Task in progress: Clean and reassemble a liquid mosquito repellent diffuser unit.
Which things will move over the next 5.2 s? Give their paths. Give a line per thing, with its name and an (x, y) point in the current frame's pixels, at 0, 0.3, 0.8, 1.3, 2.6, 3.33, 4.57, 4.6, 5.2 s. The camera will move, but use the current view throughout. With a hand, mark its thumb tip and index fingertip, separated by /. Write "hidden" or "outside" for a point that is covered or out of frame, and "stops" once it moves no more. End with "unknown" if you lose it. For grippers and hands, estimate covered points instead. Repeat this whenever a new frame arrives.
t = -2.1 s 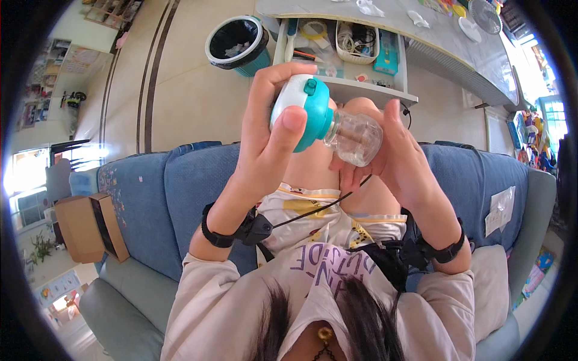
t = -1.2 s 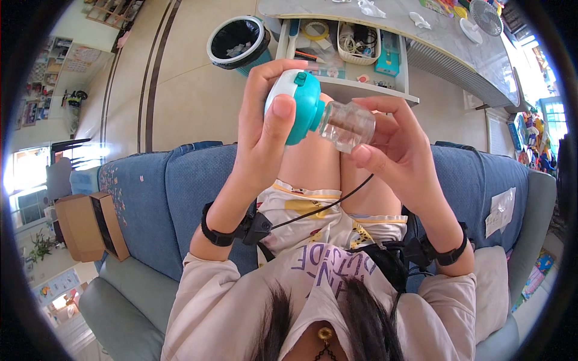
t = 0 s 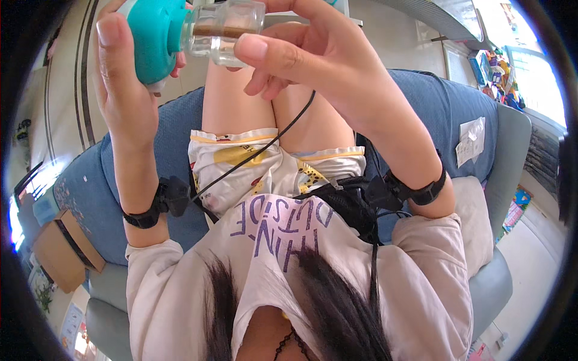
teal and white plug-in diffuser: (154, 38) (149, 40) (162, 33) (155, 32) (422, 122) (437, 153) (438, 168) stops
clear repellent bottle with wick: (228, 32) (222, 34) (251, 49) (242, 41) (421, 139) (413, 154) (424, 158) stops
left hand: (95, 31)/outside (90, 36)/outside (112, 42)/outside (109, 29)/outside (417, 131)/(424, 101) (418, 157)/(436, 146) (342, 222)/(357, 218) (340, 223)/(354, 220) (307, 236)/(321, 235)
right hand: (248, 26)/(246, 13) (242, 37)/(238, 31) (288, 6)/(253, 76) (272, 35)/(254, 22) (405, 143)/(416, 119) (401, 161)/(413, 151) (416, 170)/(435, 161) (416, 170)/(436, 160) (408, 233)/(410, 222)

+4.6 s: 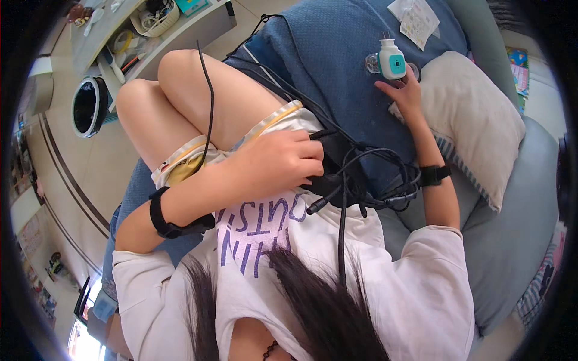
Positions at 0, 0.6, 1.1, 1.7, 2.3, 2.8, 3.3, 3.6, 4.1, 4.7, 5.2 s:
left hand: (303, 182)/(316, 170) (275, 213)/(286, 205) (289, 186)/(290, 173) (295, 174)/(328, 146) (292, 170)/(327, 153) (297, 193)/(304, 186) (312, 219)/(315, 215) (312, 218)/(319, 213) (311, 205)/(317, 197) (314, 188)/(318, 182) (317, 198)/(309, 194)
right hand: (378, 81)/(393, 59) (403, 150)/(399, 136) (343, 138)/(333, 124) (381, 131)/(375, 131) (405, 190)/(403, 184) (365, 202)/(363, 184) (354, 196)/(355, 151) (358, 195)/(355, 156) (352, 199)/(355, 153) (354, 156)/(350, 148) (354, 162)/(349, 160)

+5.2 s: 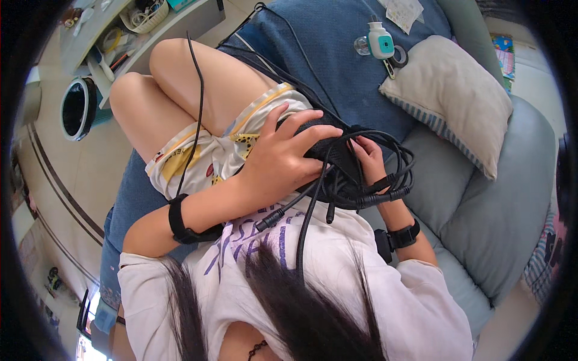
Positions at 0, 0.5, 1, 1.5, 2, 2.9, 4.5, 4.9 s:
left hand: (318, 171)/(310, 168) (317, 169)/(311, 168) (316, 169)/(310, 167) (317, 168)/(310, 167) (317, 167)/(309, 167) (274, 149)/(277, 126) (276, 156)/(276, 135) (269, 150)/(268, 127)
right hand: (349, 141)/(343, 140) (347, 143)/(342, 138) (347, 139)/(345, 134) (346, 139)/(345, 135) (345, 139)/(343, 137) (332, 107)/(325, 110) (332, 115)/(332, 112) (332, 112)/(335, 115)

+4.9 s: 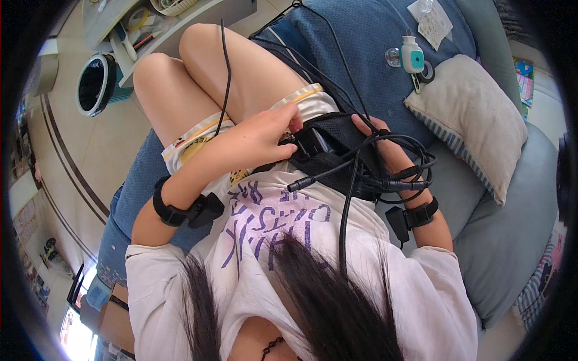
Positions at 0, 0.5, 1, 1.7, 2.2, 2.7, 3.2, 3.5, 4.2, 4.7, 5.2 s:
left hand: (295, 148)/(296, 125) (280, 138)/(278, 136) (284, 135)/(286, 131) (299, 143)/(307, 123) (299, 146)/(307, 122) (303, 150)/(305, 131) (304, 150)/(307, 130) (304, 150)/(308, 129) (323, 168)/(333, 144) (344, 209)/(356, 186) (334, 201)/(340, 191)
right hand: (358, 118)/(359, 121) (357, 116)/(352, 124) (357, 118)/(357, 123) (358, 119)/(358, 121) (357, 119)/(359, 123) (358, 121)/(359, 130) (356, 118)/(352, 131) (357, 121)/(357, 128) (364, 131)/(357, 119) (359, 141)/(353, 132) (362, 144)/(353, 137)

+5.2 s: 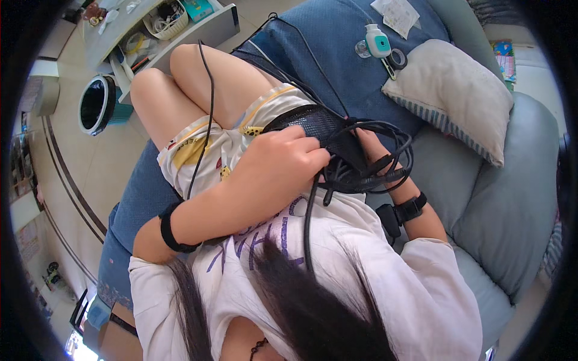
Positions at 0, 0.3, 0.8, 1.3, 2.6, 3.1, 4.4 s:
left hand: (315, 177)/(319, 165) (306, 181)/(306, 171) (322, 145)/(324, 132) (334, 149)/(334, 144) (332, 155)/(331, 147) (295, 178)/(297, 164) (326, 154)/(324, 149)
right hand: (344, 134)/(335, 130) (349, 128)/(335, 129) (347, 119)/(332, 128) (346, 117)/(331, 128) (339, 145)/(330, 124) (345, 121)/(328, 126) (344, 124)/(334, 129)

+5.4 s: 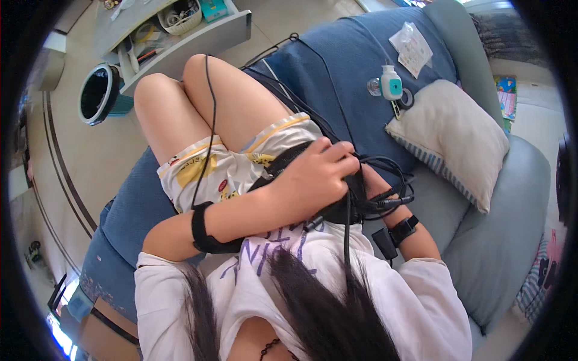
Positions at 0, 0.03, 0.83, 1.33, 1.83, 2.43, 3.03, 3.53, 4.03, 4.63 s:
teal and white plug-in diffuser: (391, 85) (391, 85) (391, 85) (391, 85) (391, 85) (271, 3) (171, 17) (176, 12) (177, 17) (173, 26)
clear repellent bottle with wick: (374, 87) (374, 87) (374, 87) (374, 87) (374, 87) (233, 37) (157, 74) (139, 71) (171, 73) (178, 81)
left hand: (334, 194)/(330, 189) (335, 194)/(332, 188) (215, 102)/(206, 82) (218, 124)/(230, 93) (209, 117)/(209, 88) (189, 68)/(186, 35) (185, 88)/(140, 51) (129, 93)/(123, 51) (157, 73)/(195, 57) (166, 70)/(229, 69)
right hand: (351, 163)/(337, 160) (351, 163)/(337, 160) (296, 90)/(300, 86) (350, 116)/(356, 110) (386, 74)/(401, 56) (291, 29)/outside (183, 49)/outside (183, 42)/outside (229, 52)/outside (212, 50)/outside

